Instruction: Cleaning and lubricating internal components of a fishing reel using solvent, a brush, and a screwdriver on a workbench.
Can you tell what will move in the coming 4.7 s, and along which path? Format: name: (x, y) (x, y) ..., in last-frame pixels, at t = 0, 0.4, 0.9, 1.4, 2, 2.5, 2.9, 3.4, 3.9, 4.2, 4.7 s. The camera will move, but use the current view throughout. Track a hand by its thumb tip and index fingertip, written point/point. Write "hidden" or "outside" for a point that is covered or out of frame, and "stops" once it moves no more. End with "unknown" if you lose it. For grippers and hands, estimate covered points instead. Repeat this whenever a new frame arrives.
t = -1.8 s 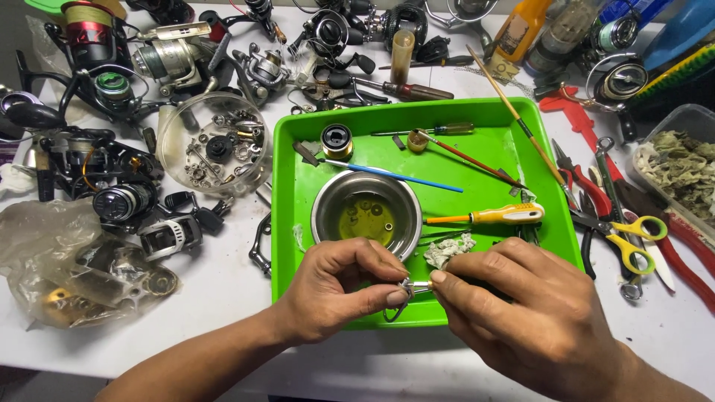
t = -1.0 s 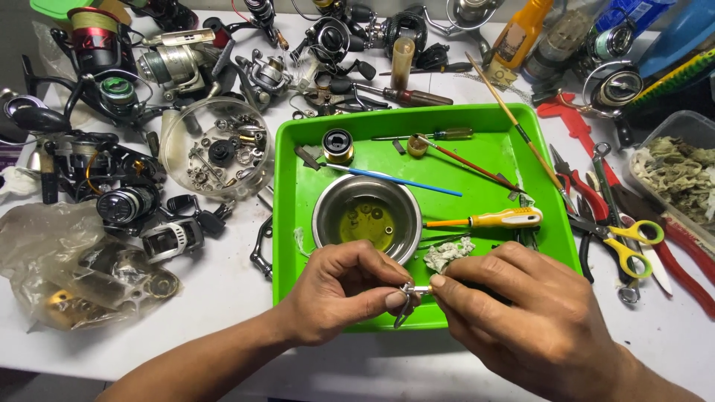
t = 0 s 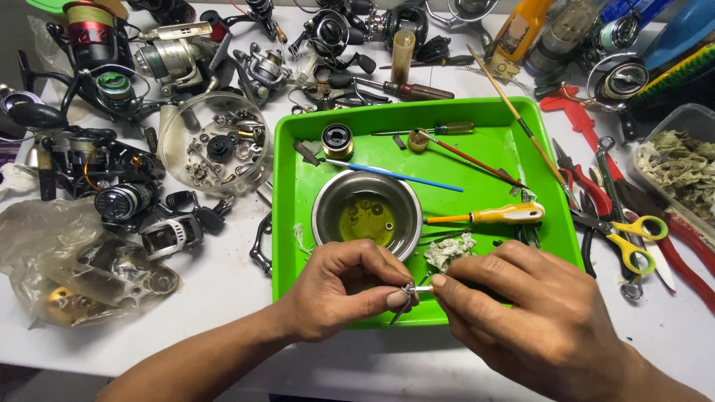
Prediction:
black and orange screwdriver: (483, 291) (499, 270) (493, 285) (511, 295) (487, 302) (495, 315) (490, 311) (493, 309) (496, 311) (491, 315) (496, 326)
curved metal bail wire: (400, 310) (396, 299) (414, 259) (385, 299) (390, 331) (363, 326) (356, 318) (358, 313) (361, 311) (362, 311) (369, 307)
small metal line roller: (409, 289) (394, 282) (393, 273) (394, 273) (397, 285) (398, 291) (399, 295) (401, 294) (402, 291) stops
left hand: (400, 299)/(399, 289) (388, 289)/(387, 274) (386, 279)/(386, 265) (390, 286)/(385, 266) (388, 284)/(388, 277) (389, 292)/(390, 285) (392, 293)/(393, 290) (395, 292)/(396, 289) (395, 290)/(393, 287) (397, 288)/(398, 286) (397, 290)/(400, 286)
right hand: (442, 295)/(439, 287) (473, 288)/(482, 250) (474, 297)/(441, 259) (488, 315)/(470, 271) (465, 316)/(458, 282) (471, 324)/(459, 295) (468, 324)/(455, 293) (472, 324)/(458, 293) (474, 324)/(462, 293) (467, 325)/(453, 294) (468, 328)/(454, 304)

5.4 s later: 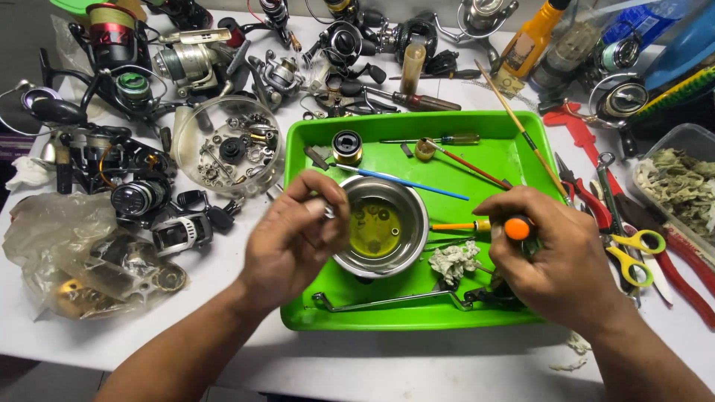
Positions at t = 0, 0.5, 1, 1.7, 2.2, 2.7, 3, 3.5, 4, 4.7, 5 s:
black and orange screwdriver: (512, 231) (471, 272) (564, 191) (536, 221) (448, 289) (440, 270) stops
curved metal bail wire: (395, 292) (408, 281) (509, 166) hidden hidden hidden hidden hidden hidden hidden hidden
small metal line roller: (330, 211) (379, 247) (376, 230) hidden hidden hidden (375, 235) (370, 230) (373, 238) stops
blue paintbrush: (400, 182) (400, 182) (400, 182) (400, 182) (400, 182) (400, 182) (389, 180) (468, 239) (431, 220) (499, 214) (501, 216)
left hand: (322, 209)/(330, 205) (372, 251)/(380, 238) (375, 233)/(370, 238) (385, 233)/(375, 239) (395, 224)/(387, 231) (375, 240)/(377, 226) (372, 243)/(372, 232) (369, 241)/(365, 229) (372, 243)/(368, 234) (374, 246)/(372, 235) (374, 246)/(374, 234)
right hand: (497, 233)/(482, 213) (443, 272)/(439, 271) (541, 194)/(545, 194) (525, 234)/(535, 205) (442, 295)/(437, 290) (412, 202)/(420, 184) (392, 187)/(401, 177) (440, 215)/(424, 222) (408, 229)/(397, 226) (451, 226)/(436, 223) (453, 224)/(439, 221)

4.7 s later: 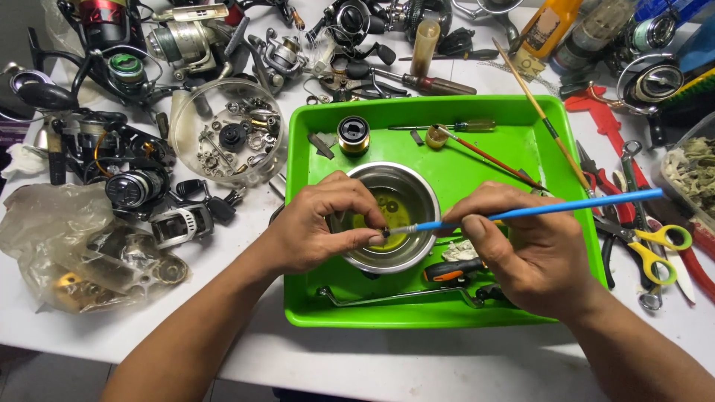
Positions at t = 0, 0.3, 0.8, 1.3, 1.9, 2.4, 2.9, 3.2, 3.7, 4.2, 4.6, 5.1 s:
small metal line roller: (385, 232) (386, 230) (388, 233) (386, 232) (387, 230) (386, 231) (389, 239) (397, 250) (395, 252) (400, 247) (382, 220) (384, 217)
blue paintbrush: (525, 211) (527, 214) (531, 230) (529, 245) (530, 251) (531, 251) (464, 264) (449, 275) (467, 280) (466, 271) (509, 215) (508, 224)
left hand: (382, 239)/(379, 227) (382, 240)/(381, 226) (383, 239)/(378, 229) (383, 235)/(378, 228) (385, 236)/(380, 229) (381, 231)/(378, 227) (385, 243)/(384, 237) (392, 253)/(393, 245) (394, 267)/(396, 251) (394, 254)/(397, 246) (380, 220)/(378, 211) (381, 223)/(381, 213)
right hand: (467, 221)/(450, 217) (469, 220)/(453, 215) (466, 233)/(448, 228) (460, 244)/(437, 241) (461, 244)/(440, 240) (462, 246)/(440, 243) (427, 248)/(409, 233) (402, 251)/(403, 238) (400, 258)/(407, 246) (404, 259)/(410, 239) (442, 225)/(430, 216) (445, 224)/(430, 219)

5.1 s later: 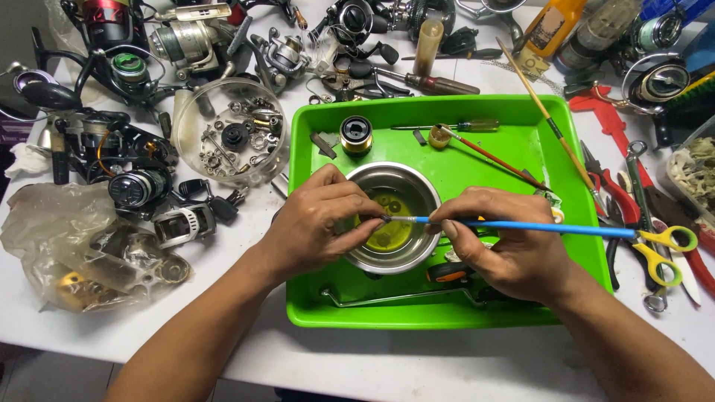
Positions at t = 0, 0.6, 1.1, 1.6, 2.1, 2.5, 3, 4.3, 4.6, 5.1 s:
blue paintbrush: (512, 226) (508, 235) (482, 231) (455, 239) (454, 244) (459, 244) (471, 243) (476, 205) (485, 236) (485, 236)
long wooden paintbrush: (549, 117) (549, 117) (549, 117) (549, 117) (549, 117) (549, 117) (549, 117) (549, 117) (549, 117) (577, 91)
left hand: (384, 223)/(384, 214) (384, 224)/(384, 215) (380, 233)/(378, 218) (379, 233)/(365, 228) (379, 234)/(373, 228) (382, 232)/(374, 225) (373, 234)/(375, 217) stops
right hand: (448, 225)/(433, 220) (442, 230)/(427, 229) (430, 232)/(423, 224) (410, 242)/(404, 233) (412, 244)/(402, 236) (415, 242)/(403, 235) (423, 241)/(410, 230) (476, 221)/(481, 199) (468, 209)/(484, 190) (568, 131)/(581, 132)

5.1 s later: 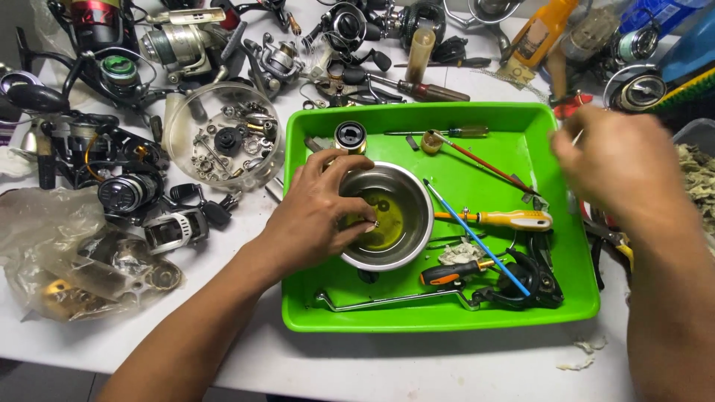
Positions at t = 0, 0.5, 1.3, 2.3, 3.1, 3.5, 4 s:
long wooden paintbrush: (564, 98) (504, 140) (529, 219) (528, 228) (531, 228) (533, 232) (532, 224)
right hand: (556, 136)/(567, 137) (402, 220)/(403, 216) (400, 235)/(391, 225) stops

